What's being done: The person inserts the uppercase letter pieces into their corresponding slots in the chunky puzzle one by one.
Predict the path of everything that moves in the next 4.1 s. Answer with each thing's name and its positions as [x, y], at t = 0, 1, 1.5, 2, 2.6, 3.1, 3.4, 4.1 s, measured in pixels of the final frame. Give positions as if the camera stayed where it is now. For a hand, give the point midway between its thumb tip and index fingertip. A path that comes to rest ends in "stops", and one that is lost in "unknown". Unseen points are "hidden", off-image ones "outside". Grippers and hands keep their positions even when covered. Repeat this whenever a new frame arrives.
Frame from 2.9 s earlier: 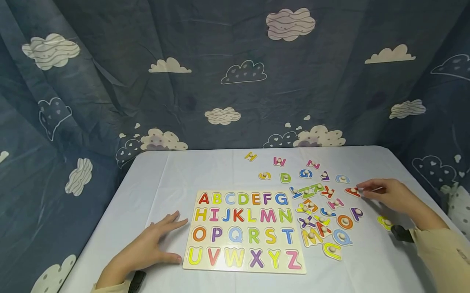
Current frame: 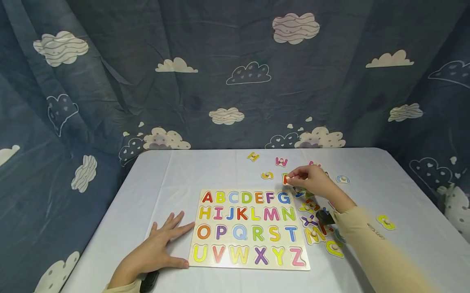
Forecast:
red letter A piece: [286, 179] [231, 187] [211, 195] stops
right hand: [294, 180] [239, 187] [222, 194] [216, 196] [214, 196] [215, 197] [215, 197] [232, 186]

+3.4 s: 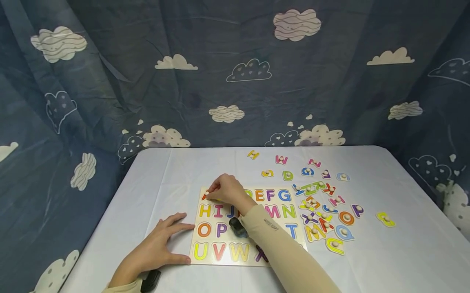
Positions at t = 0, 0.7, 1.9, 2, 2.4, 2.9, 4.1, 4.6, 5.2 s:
yellow letter B piece: [386, 219] [386, 219] [386, 219] [386, 219] [386, 219] [386, 219] [386, 218] [383, 215] [365, 203]
right hand: [216, 195] [233, 184] [299, 177] [306, 176] [320, 171] [347, 166] [397, 220] [392, 215] [373, 204]

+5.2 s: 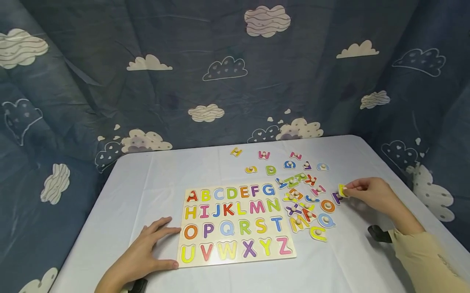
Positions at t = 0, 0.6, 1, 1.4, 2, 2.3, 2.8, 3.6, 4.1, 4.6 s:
yellow letter B piece: [343, 190] [276, 183] [246, 185] [225, 190] [205, 195] stops
right hand: [350, 191] [284, 182] [254, 184] [233, 189] [214, 194] [213, 195] [217, 189] [313, 157] [328, 164] [329, 168]

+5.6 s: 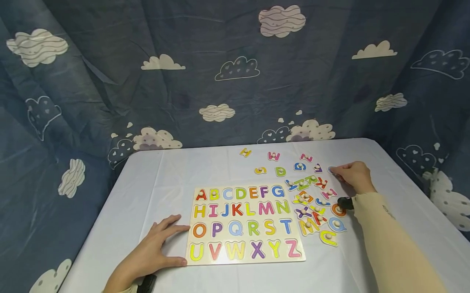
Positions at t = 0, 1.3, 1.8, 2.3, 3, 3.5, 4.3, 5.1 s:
light blue letter C piece: [333, 170] [300, 170] [274, 176] [247, 185] [227, 193] stops
right hand: [340, 171] [307, 171] [281, 176] [255, 184] [237, 193] [234, 193] [284, 170] [287, 171]

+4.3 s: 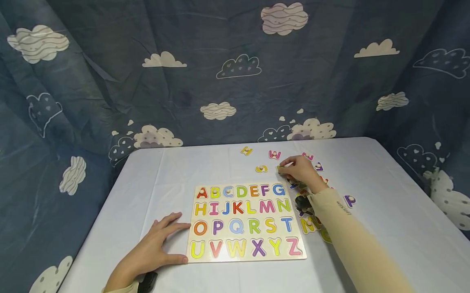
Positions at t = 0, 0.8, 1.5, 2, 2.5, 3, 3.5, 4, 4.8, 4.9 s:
green letter D piece: [281, 169] [281, 170] [269, 173] [247, 187] [240, 190] stops
right hand: [285, 169] [288, 169] [277, 173] [256, 187] [248, 191] [252, 190] [285, 184] [307, 191] [312, 196] [313, 195]

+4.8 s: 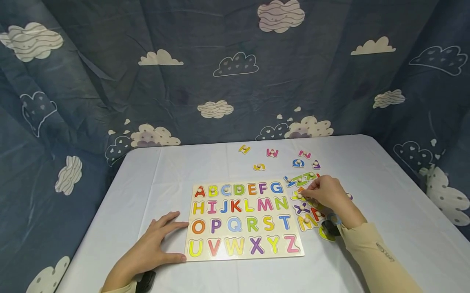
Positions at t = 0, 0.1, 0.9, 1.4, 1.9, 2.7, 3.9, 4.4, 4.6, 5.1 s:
orange letter E piece: [303, 192] [302, 192] [305, 192] [301, 185] [279, 184] [252, 188] stops
right hand: [310, 194] [310, 193] [312, 190] [308, 186] [286, 184] [259, 189] [320, 165] [321, 166] [325, 166] [327, 165]

